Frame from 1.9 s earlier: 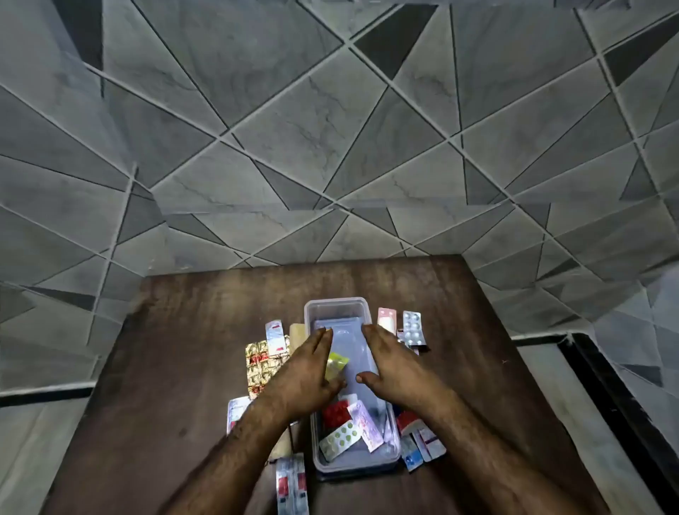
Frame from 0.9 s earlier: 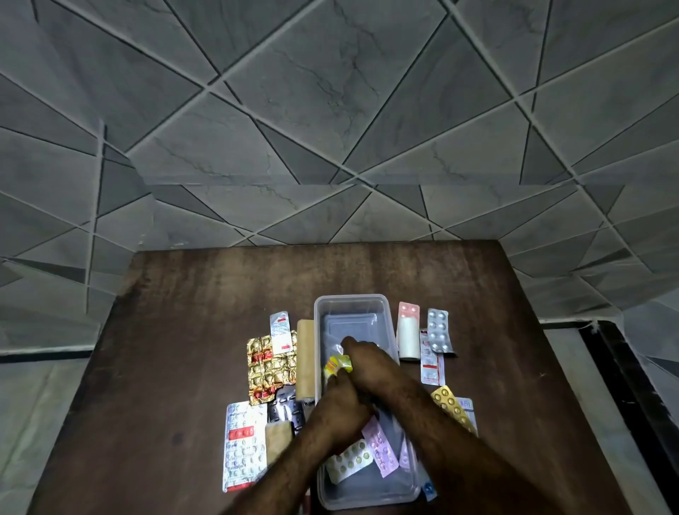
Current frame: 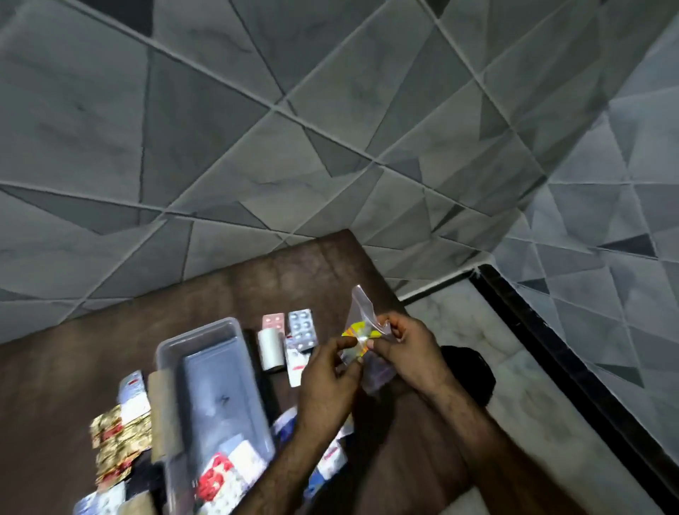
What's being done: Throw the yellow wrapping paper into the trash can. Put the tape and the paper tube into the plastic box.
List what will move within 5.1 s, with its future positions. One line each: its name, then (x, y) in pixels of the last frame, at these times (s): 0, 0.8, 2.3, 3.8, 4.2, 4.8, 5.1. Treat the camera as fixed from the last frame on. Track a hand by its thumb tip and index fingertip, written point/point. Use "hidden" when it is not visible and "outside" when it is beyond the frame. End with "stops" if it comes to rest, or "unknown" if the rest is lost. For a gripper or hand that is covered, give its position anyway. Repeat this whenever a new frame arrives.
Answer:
clear and yellow wrapper: (364, 334) (513, 344) (495, 345) hidden hidden hidden hidden
left hand: (361, 359)/(359, 344) (519, 347)/(498, 341) (491, 326)/(480, 316) (184, 432)/(160, 392) outside/(142, 453) outside/(143, 472) outside/(121, 463)
right hand: (372, 346)/(369, 333) (516, 353)/(513, 348) (502, 328)/(503, 329) (253, 394)/(250, 361) (244, 446)/(234, 412) (300, 458)/(274, 402) (287, 459)/(273, 411)

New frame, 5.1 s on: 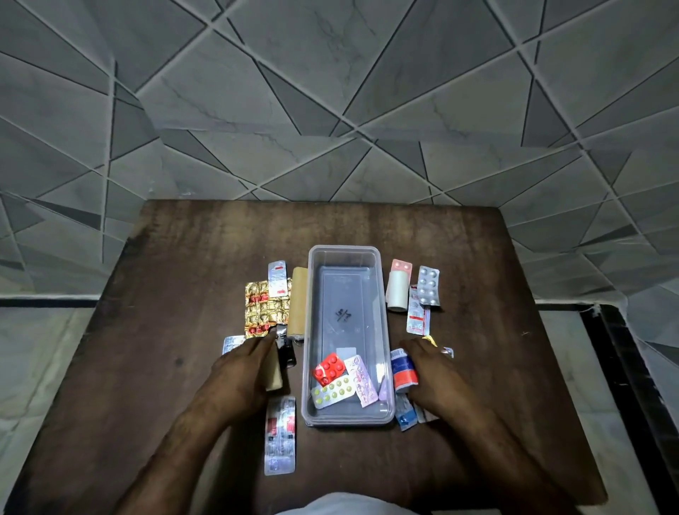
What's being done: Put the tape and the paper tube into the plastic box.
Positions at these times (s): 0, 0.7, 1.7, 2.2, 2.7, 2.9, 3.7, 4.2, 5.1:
blue, white and orange tape roll: (403, 370) (366, 282) (355, 294) (358, 282) (355, 272) (360, 274) stops
short tan roll: (273, 370) (350, 263) (352, 262) (330, 269) (334, 267) (335, 275) stops
long tan paper tube: (298, 303) (298, 303) (298, 303) (298, 303) (299, 304) (300, 305) (302, 308) (288, 296) (343, 327)
white bandage roll: (398, 291) (398, 291) (398, 291) hidden hidden hidden (397, 297) (407, 272) (361, 320)
left hand: (271, 390)/(274, 325) (341, 300)/(346, 263) (340, 285)/(338, 268) (340, 297)/(336, 270) (330, 298)/(330, 280) (327, 266)/(325, 242) (301, 340)/(307, 262) (295, 333)/(287, 248) (336, 357)/(351, 280)
right hand: (402, 389)/(398, 345) (363, 297)/(368, 260) (354, 304)/(360, 278) (356, 288)/(359, 262) (358, 286)/(360, 252) (364, 271)/(375, 235) (398, 312)/(398, 264) (398, 291)/(410, 246) (361, 338)/(360, 286)

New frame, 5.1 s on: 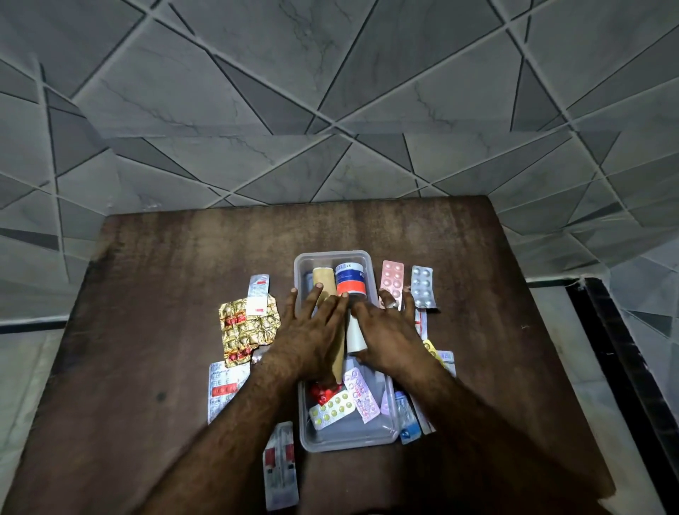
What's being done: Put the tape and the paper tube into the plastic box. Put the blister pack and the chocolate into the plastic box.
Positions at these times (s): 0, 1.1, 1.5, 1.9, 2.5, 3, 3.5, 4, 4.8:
long tan paper tube: (337, 348) (341, 379) stops
white bandage roll: (355, 332) (365, 349) stops
large silver blister pack with red stripe: (226, 390) (234, 402) (234, 412) (217, 416) (282, 384) (330, 396) (338, 400) stops
narrow silver blister pack with red stripe: (422, 416) (422, 416) (422, 416) (414, 403) (409, 371) (368, 401) (375, 418) stops
dark foil blister pack: (269, 371) (269, 371) (269, 371) (269, 371) (269, 371) (269, 371) (274, 369) (280, 367) (262, 393)
left hand: (333, 375)/(342, 291) (249, 397)/(213, 393) (214, 403)/(214, 402) (198, 399)/(206, 393) (259, 362)/(269, 354) (312, 372)/(317, 363) (281, 360)/(281, 362) (283, 358)/(257, 384) (254, 402)/(248, 407)
right hand: (357, 353)/(352, 297) (417, 377)/(439, 367) (416, 391)/(436, 372) (407, 397)/(430, 376) (401, 355)/(410, 343) (370, 363)/(375, 349) (393, 351)/(393, 345) (413, 376)/(440, 369) (420, 373)/(431, 382)

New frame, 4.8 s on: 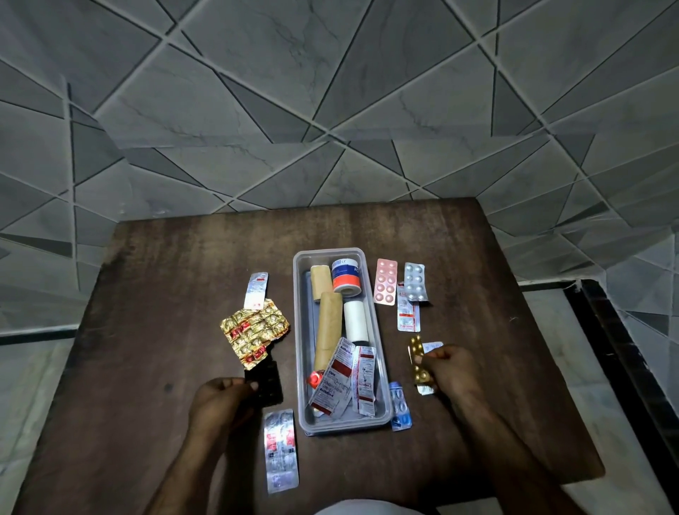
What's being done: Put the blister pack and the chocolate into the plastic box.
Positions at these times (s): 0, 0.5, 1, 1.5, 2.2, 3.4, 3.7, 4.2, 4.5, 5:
dark foil blister pack: (263, 382) (263, 341) hidden hidden (312, 333) stops
yellow blister pack with silver back: (418, 360) (372, 327) hidden hidden (355, 321) stops
gold foil chocolate pack: (254, 332) (254, 332) (254, 332) (254, 332) (250, 332) (249, 331) (246, 335) (224, 343) (304, 344) (338, 372)
wide silver-white blister pack: (430, 361) (430, 361) (430, 361) (430, 361) (426, 363) (430, 368) (432, 366) (415, 332) (391, 318) (364, 327)
left hand: (255, 389)/(249, 393) (256, 342)/(249, 342) (332, 328)/(322, 307) (335, 326)/(329, 319) (250, 336)/(223, 361) (270, 350)/(223, 347) (249, 359)/(238, 359) (199, 361)/(203, 357) (277, 359)/(278, 353) (320, 385)/(314, 382)
right hand: (412, 361)/(423, 369) (377, 327)/(379, 321) (358, 328)/(354, 314) (347, 330)/(344, 321) (407, 372)/(442, 350) (438, 364)/(443, 361) (443, 363)/(444, 359) (428, 332)/(426, 326) (407, 316)/(404, 310) (381, 324)/(382, 321)

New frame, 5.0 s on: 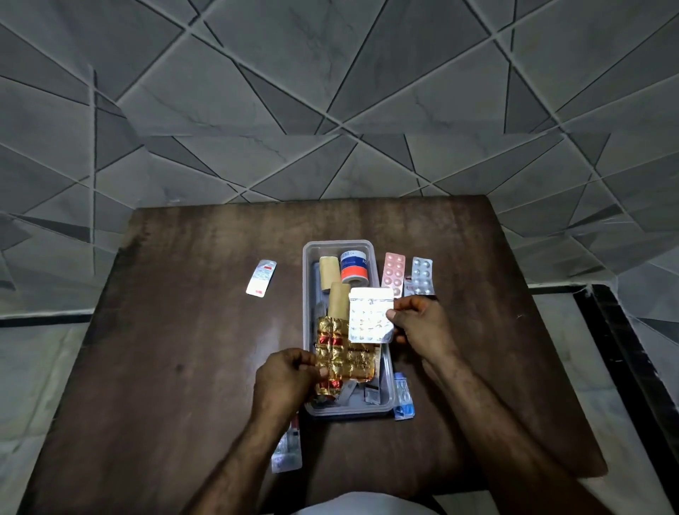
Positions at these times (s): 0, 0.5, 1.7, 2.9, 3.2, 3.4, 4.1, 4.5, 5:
gold foil chocolate pack: (345, 357) (347, 372) stops
wide silver-white blister pack: (371, 315) (357, 330) (349, 351) stops
long silver foil strip with red patches: (287, 447) (287, 447) (285, 436) (325, 295) (325, 293) (332, 291) hidden hidden hidden
small blue blister pack: (403, 396) (403, 396) (402, 398) (385, 307) (363, 298) (359, 297) stops
silver blister pack with round pills: (422, 276) (422, 276) (422, 276) (422, 276) (422, 276) (422, 276) (422, 266) (426, 261) (427, 255)
left hand: (326, 371)/(320, 367) (325, 371)/(317, 358) (291, 424)/(266, 403) (321, 292)/(320, 290) (322, 287)/(315, 281) (319, 290)/(317, 283) (261, 287)/(252, 285) (265, 290)/(252, 285) (251, 274)/(247, 275)
right hand: (388, 314)/(389, 311) (371, 324)/(374, 316) (395, 388)/(412, 375) (390, 301)/(394, 297) (368, 289)/(372, 285) (362, 288)/(367, 283) (420, 282)/(421, 284) (416, 289)/(423, 285) (431, 264)/(434, 266)

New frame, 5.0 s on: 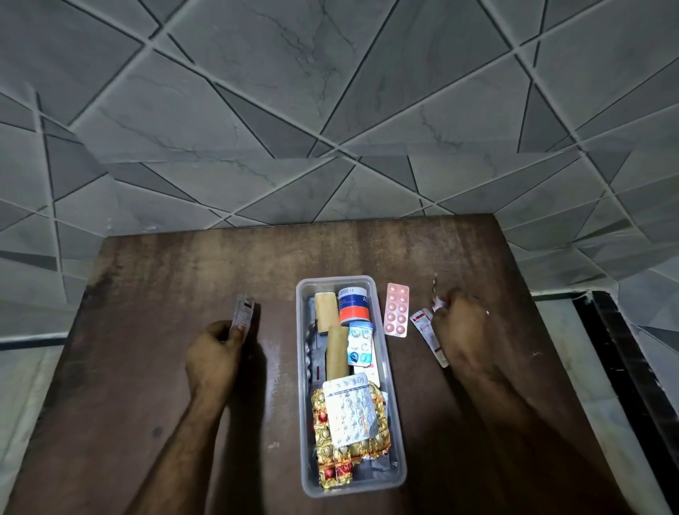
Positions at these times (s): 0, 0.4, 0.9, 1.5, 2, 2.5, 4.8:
small white-backed blister pack with gold pills: (243, 316) (273, 326) (314, 338) (313, 363) stops
silver blister pack with round pills: (436, 294) (361, 294) (342, 300) (325, 318) (319, 321) stops
slim white blister strip with red markings: (430, 338) (430, 338) (430, 338) (430, 338) (430, 338) (429, 332) (351, 366)
left hand: (238, 322)/(233, 320) (293, 333)/(291, 325) (325, 394)/(328, 374) (292, 372)/(296, 361) (303, 367)/(305, 358) (292, 414)/(294, 416) (303, 378)/(299, 371)
right hand: (440, 305)/(443, 305) (374, 317)/(375, 310) (358, 324)/(359, 320) (341, 338)/(338, 332) (385, 315)/(382, 309) (429, 356)/(439, 341) (388, 317)/(406, 313)

